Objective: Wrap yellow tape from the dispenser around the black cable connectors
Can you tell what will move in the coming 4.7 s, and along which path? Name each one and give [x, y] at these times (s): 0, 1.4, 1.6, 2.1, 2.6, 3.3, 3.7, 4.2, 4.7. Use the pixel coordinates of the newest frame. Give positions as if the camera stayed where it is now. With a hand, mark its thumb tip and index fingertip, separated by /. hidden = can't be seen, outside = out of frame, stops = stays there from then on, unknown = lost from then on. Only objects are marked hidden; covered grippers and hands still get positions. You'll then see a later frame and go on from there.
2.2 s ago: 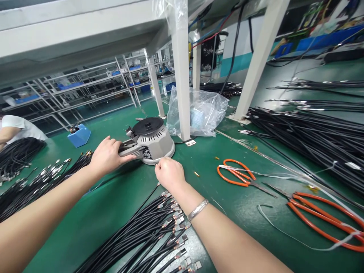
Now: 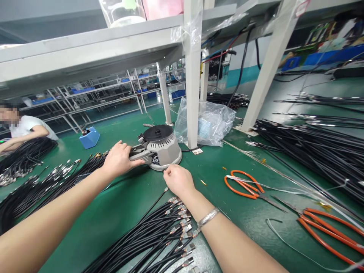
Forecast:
left hand: [144, 161]/[132, 151] [145, 161]/[132, 152] [144, 161]/[132, 151] [144, 161]/[132, 151] [145, 161]/[132, 151] [133, 205]/[139, 187] [130, 170]/[127, 155] [136, 157]/[128, 144] [136, 157]/[128, 144]
right hand: [167, 170]/[167, 175] [167, 170]/[166, 176] [173, 168]/[172, 173] [177, 166]/[177, 172] [166, 170]/[167, 176] [165, 170]/[167, 175] [166, 170]/[167, 175] [167, 170]/[168, 175] [176, 167]/[174, 171]

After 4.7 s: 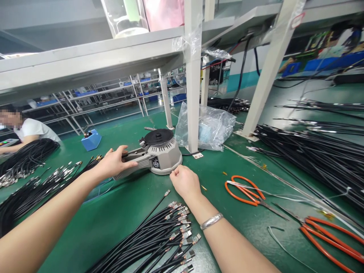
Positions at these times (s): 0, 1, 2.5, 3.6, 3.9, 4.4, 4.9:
left hand: [137, 161]/[130, 148] [137, 162]/[129, 147] [137, 162]/[130, 147] [73, 190]/[82, 186] [79, 177]/[89, 177] [113, 165]/[117, 163] [111, 173]/[114, 168]
right hand: [176, 172]/[174, 176] [167, 175]/[166, 178] [176, 172]/[175, 177] [151, 156]/[149, 157] [124, 157]/[123, 163] [127, 152]/[127, 157] [129, 155]/[129, 159]

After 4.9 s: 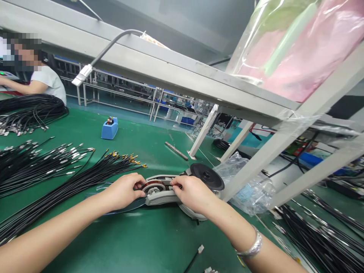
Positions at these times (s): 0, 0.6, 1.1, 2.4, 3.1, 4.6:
yellow tape on its roll: [154, 185] [154, 185] [155, 186] [153, 184] [156, 183] [167, 183]
left hand: [144, 193]/[146, 187] [149, 192]/[150, 181] [142, 194]/[144, 191] [142, 194]/[144, 190] [151, 189]/[151, 187] [159, 184]/[165, 172]
right hand: [176, 185]/[170, 187] [176, 181]/[170, 184] [169, 185]/[163, 181] [164, 186]/[162, 183] [163, 175]/[162, 176] [175, 180]/[173, 184]

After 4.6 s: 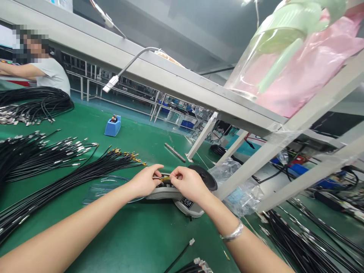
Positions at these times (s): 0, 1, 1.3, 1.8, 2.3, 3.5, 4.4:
yellow tape on its roll: [166, 180] [177, 183] [172, 176] [173, 176] [169, 176] [186, 184] [188, 187]
left hand: [159, 180]/[165, 170] [173, 182]/[170, 184] [161, 180]/[163, 182] [159, 181]/[162, 181] [156, 183]/[156, 175] [180, 184]/[176, 185] [179, 186]/[176, 185]
right hand: [174, 177]/[171, 181] [186, 183]/[185, 188] [186, 175]/[187, 177] [188, 175]/[190, 179] [186, 172]/[189, 175] [195, 184]/[199, 190] [197, 187]/[198, 190]

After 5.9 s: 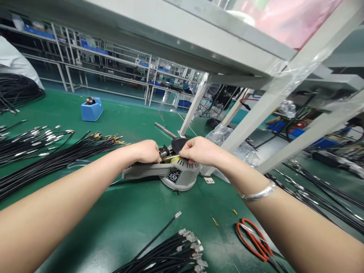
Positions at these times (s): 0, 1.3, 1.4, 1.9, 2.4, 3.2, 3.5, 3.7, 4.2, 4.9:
right hand: [182, 155]/[183, 159] [175, 154]/[184, 159] stops

